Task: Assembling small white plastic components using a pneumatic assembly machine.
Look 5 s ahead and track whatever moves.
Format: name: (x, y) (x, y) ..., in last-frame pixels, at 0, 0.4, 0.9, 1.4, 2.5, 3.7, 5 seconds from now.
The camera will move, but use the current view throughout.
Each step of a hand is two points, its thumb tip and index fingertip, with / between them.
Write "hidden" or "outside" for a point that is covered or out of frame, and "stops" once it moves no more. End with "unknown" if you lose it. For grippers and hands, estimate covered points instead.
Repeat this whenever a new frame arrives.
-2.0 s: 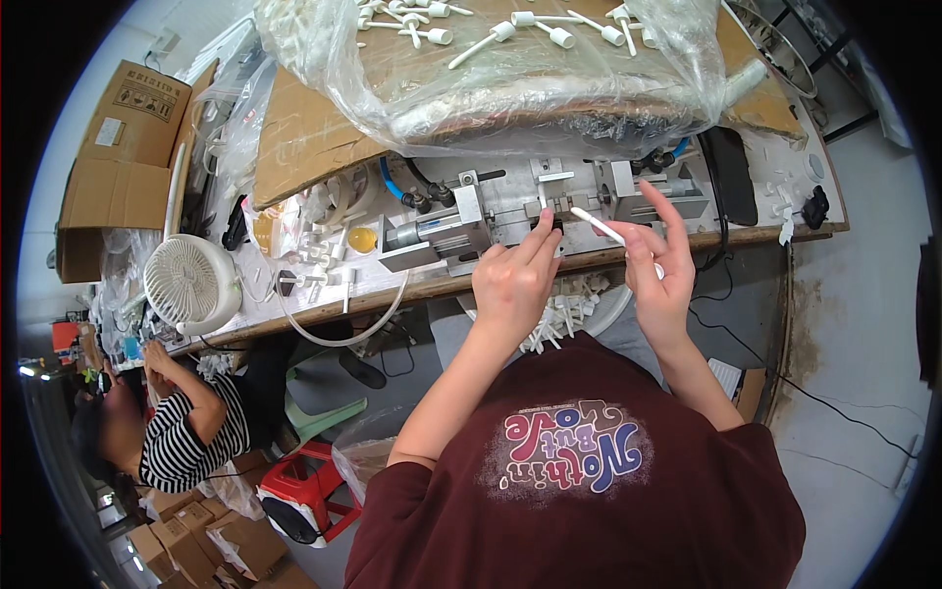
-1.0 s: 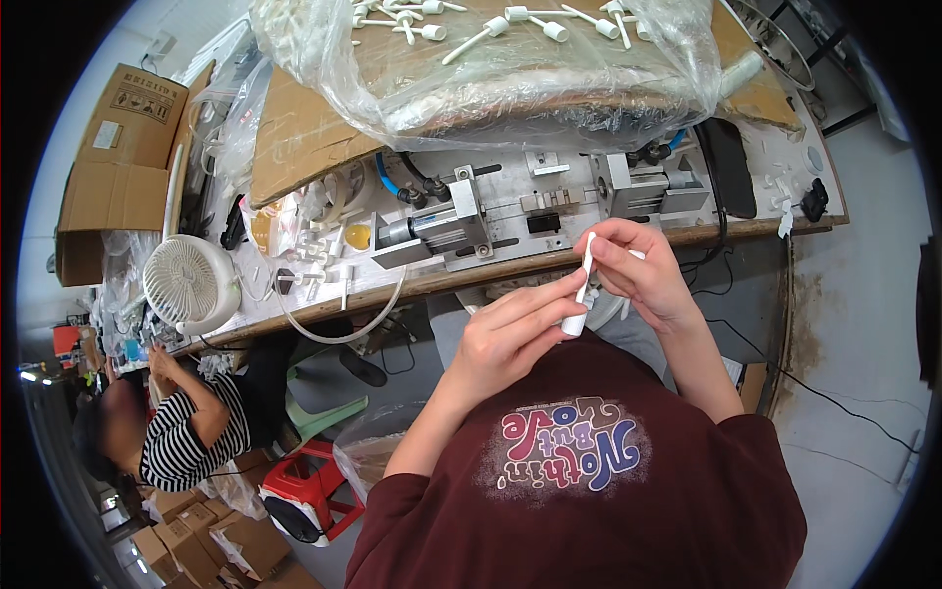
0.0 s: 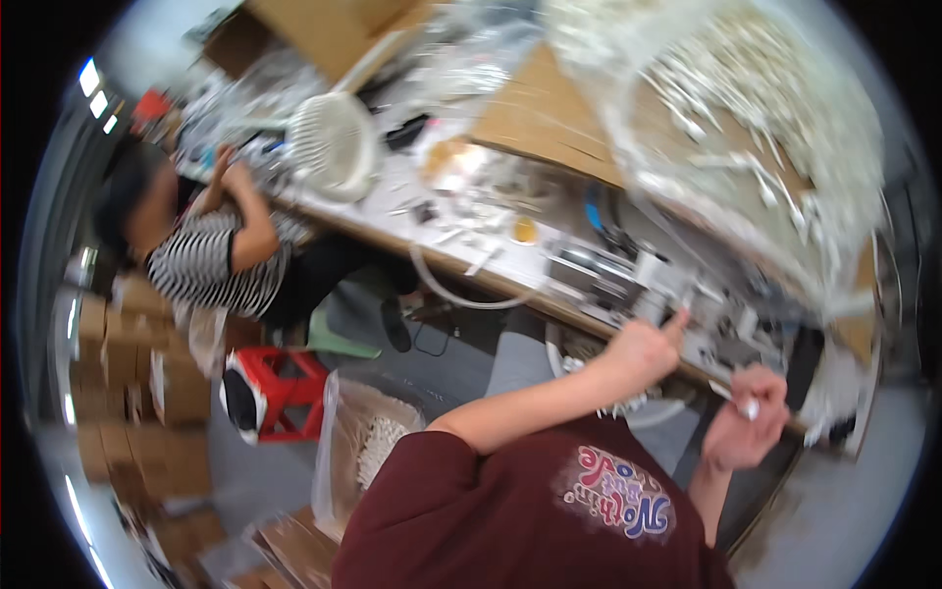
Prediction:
white plastic capped stem: (739, 402) (722, 375) (695, 338) (680, 333) (675, 352) (684, 300) (663, 339)
white plastic capped stem: hidden hidden hidden hidden (759, 197) (771, 292) (711, 365)
white plastic capped stem: hidden hidden hidden hidden hidden (771, 311) (715, 393)
left hand: (658, 353)/(667, 338) (719, 415)/(726, 374) (696, 383)/(701, 350) (678, 372)/(681, 343) (662, 388)/(673, 365) (663, 352)/(676, 331) (645, 352)/(671, 337)
right hand: (787, 414)/(755, 393) (721, 451)/(733, 369) (772, 220)/(778, 207) (737, 154)/(747, 135) (759, 206)/(770, 186) (757, 313)/(761, 300) (702, 374)/(704, 356)

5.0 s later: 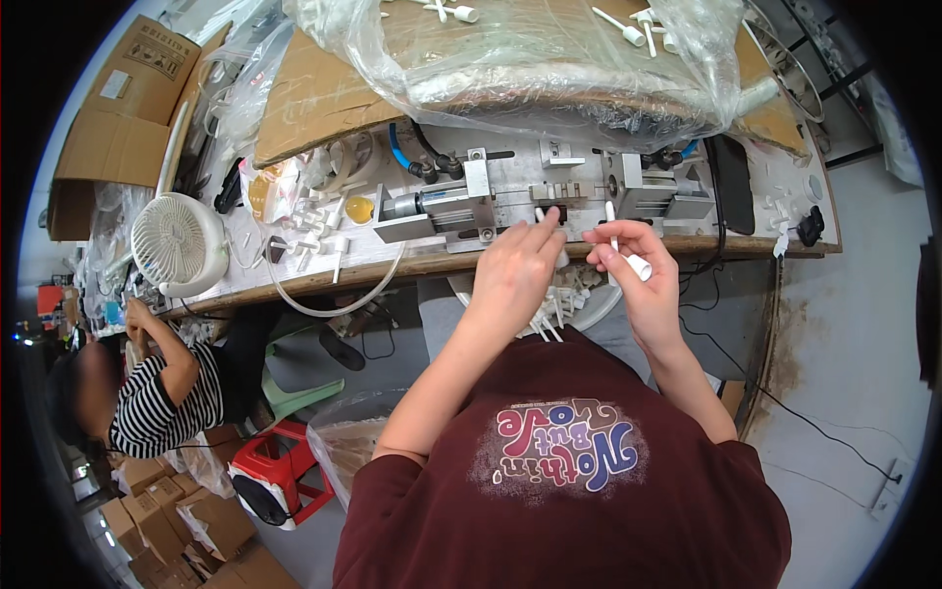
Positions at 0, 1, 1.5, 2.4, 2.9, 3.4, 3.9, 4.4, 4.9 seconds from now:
white plastic capped stem: (549, 236) (559, 216) (551, 192) hidden hidden hidden hidden hidden hidden
white plastic capped stem: (612, 236) (615, 240) (627, 236) (569, 235) (556, 217) (553, 202) (551, 193) (554, 218) hidden
white plastic capped stem: (634, 262) (639, 265) (648, 270) (636, 255) (646, 265) (650, 269) (647, 265) (615, 269) (551, 203)
left hand: (539, 258)/(556, 229) (559, 270)/(564, 241) (551, 248)/(554, 226) (568, 275)/(572, 252) (554, 252)/(567, 228) (554, 254)/(556, 231) (555, 248)/(559, 224) (608, 310)/(603, 264) (556, 260)/(560, 233)
right hand: (606, 250)/(599, 230) (610, 250)/(603, 235) (619, 251)/(615, 234) (611, 230)/(615, 193) (617, 246)/(624, 217) (623, 249)/(628, 217) (621, 255)/(626, 219) (591, 279)/(586, 232) (618, 264)/(625, 202)

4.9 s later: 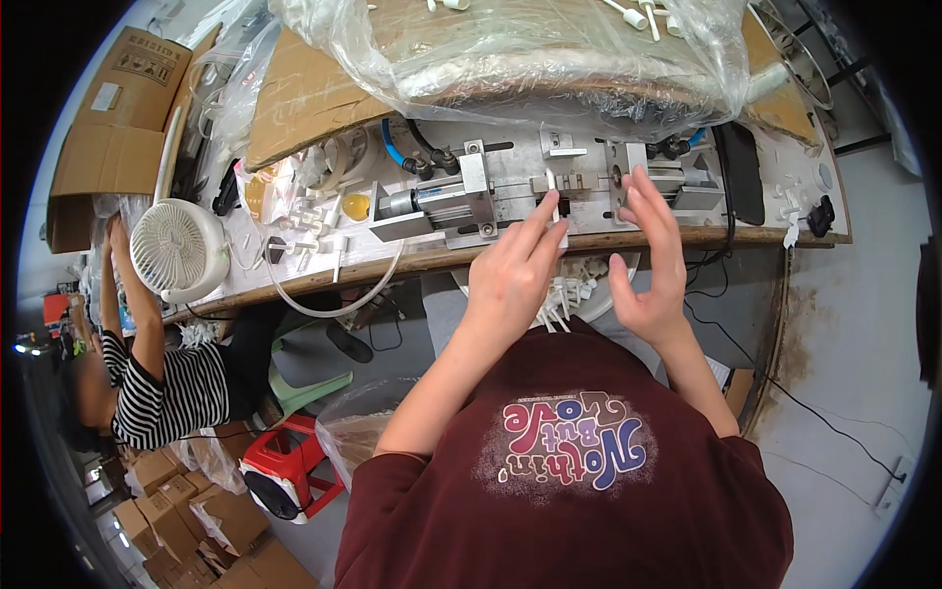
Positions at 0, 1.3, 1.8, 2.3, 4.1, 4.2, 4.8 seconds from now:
white plastic capped stem: hidden hidden (544, 17) (558, 20) (499, 206) (500, 204) (486, 203)
left hand: (559, 253)/(563, 225) (490, 2)/outside (547, 39)/(537, 22) (547, 37)/(531, 20) (472, 210)/(496, 180) (470, 210)/(495, 179) (474, 221)/(479, 176)
right hand: (624, 258)/(630, 194) (621, 293)/(616, 256) (600, 291)/(583, 263) (601, 300)/(583, 274) (559, 245)/(557, 228) stops

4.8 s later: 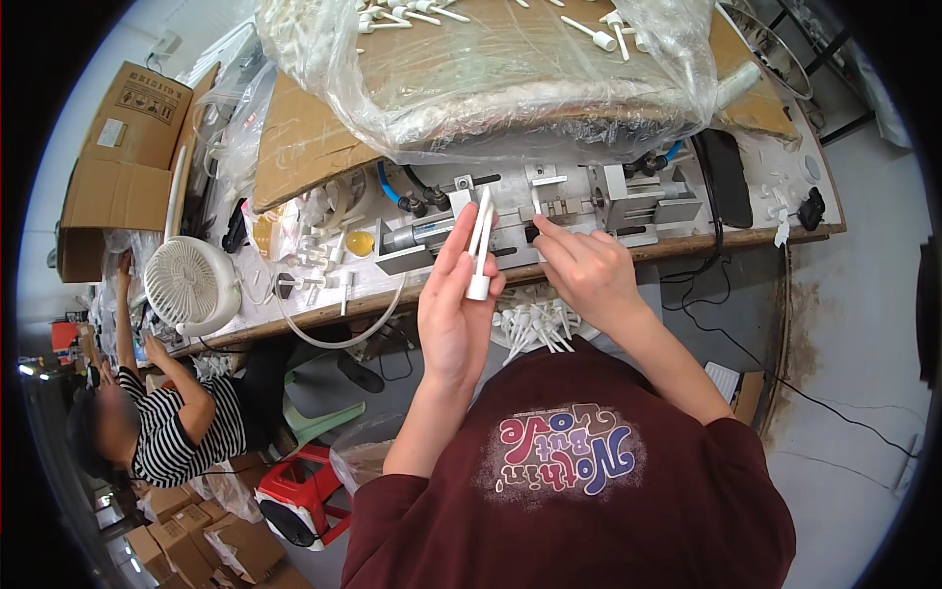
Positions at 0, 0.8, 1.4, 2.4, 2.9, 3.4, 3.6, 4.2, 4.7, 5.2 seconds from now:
white plastic capped stem: (477, 236) (544, 227) (541, 200) hidden hidden hidden hidden hidden hidden hidden
white plastic capped stem: (481, 258) (501, 243) (515, 257) (508, 213) (499, 250) (514, 254) (514, 255) (522, 302) (519, 256) (543, 203)
white plastic capped stem: hidden hidden hidden hidden hidden hidden hidden (572, 62) (568, 75) (608, 161)
left hand: (465, 253)/(469, 210) (515, 272)/(499, 225) (528, 304)/(523, 257) (520, 301)/(512, 286) (533, 301)/(517, 286) (539, 296)/(527, 284) (539, 298)/(527, 285) (541, 338)/(528, 329) (528, 301)/(524, 277) (553, 262)/(553, 241)
right hand: (548, 263)/(545, 246) (555, 277)/(554, 254) (553, 257)/(554, 246) (508, 149)/(510, 155) (539, 22)/outside (534, 53)/(531, 44) (536, 74)/(533, 56) (561, 60)/(550, 38) (569, 89)/(561, 66) (595, 201)/(601, 168)

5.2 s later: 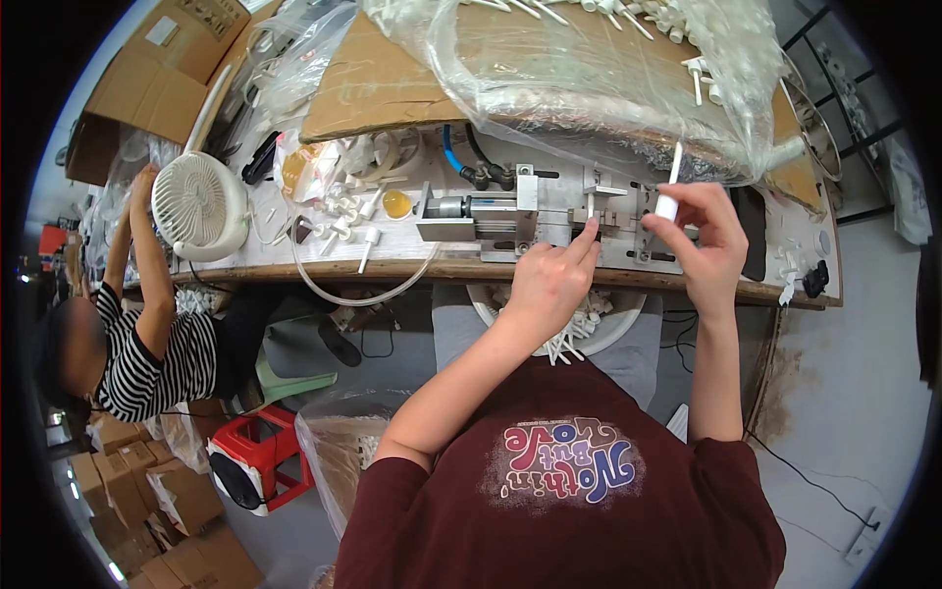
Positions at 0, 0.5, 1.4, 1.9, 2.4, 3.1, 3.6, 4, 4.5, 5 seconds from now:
white plastic capped stem: (671, 187) (628, 241) (587, 210) hidden hidden hidden hidden hidden hidden hidden
left hand: (586, 268)/(592, 248) (582, 268)/(591, 247) (582, 348)/(588, 314) (567, 341)/(572, 317) (556, 322)/(554, 300) (558, 339)/(558, 320) (562, 330)/(563, 312) (549, 321)/(548, 299) (529, 327)/(527, 305) (546, 330)/(548, 290)
right hand: (650, 219)/(664, 191) (623, 278)/(629, 251) (587, 272)/(588, 251) (664, 79)/(668, 48) (687, 54)/(725, 51) (681, 58)/(679, 31) (626, 55)/(601, 22) (629, 59)/(622, 19) (635, 71)/(634, 36) (663, 64)/(663, 42)

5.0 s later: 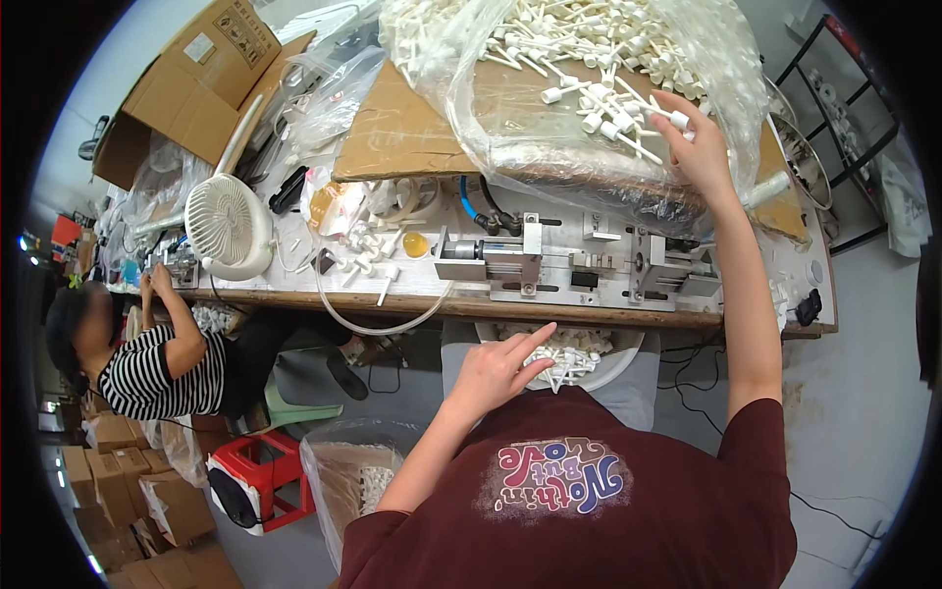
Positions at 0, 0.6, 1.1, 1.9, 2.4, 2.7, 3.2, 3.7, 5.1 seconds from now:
white plastic capped stem: (665, 113) (575, 231) (599, 303) (586, 254) (588, 274) hidden hidden hidden hidden
white plastic capped stem: hidden hidden (591, 306) (535, 305) (560, 311) (592, 274) (585, 253) hidden hidden
white plastic capped stem: hidden hidden (577, 300) (525, 307) (545, 299) (521, 286) (565, 281) (581, 279) (587, 282)
left hand: (548, 363)/(551, 327) (583, 241)/(615, 236) (589, 289)/(608, 288) (528, 287)/(549, 295) (552, 295)/(574, 293) (536, 289)/(547, 269) (554, 316)/(555, 272) (579, 315)/(580, 292) (585, 331)/(589, 309)
right hand: (656, 117)/(656, 95) (589, 253)/(593, 211) (605, 338)/(601, 297) (589, 307)/(590, 301) (569, 347)/(569, 323) (591, 317)/(592, 297) (588, 306)/(590, 298) (608, 139)/(626, 96) (648, 134)/(646, 117)

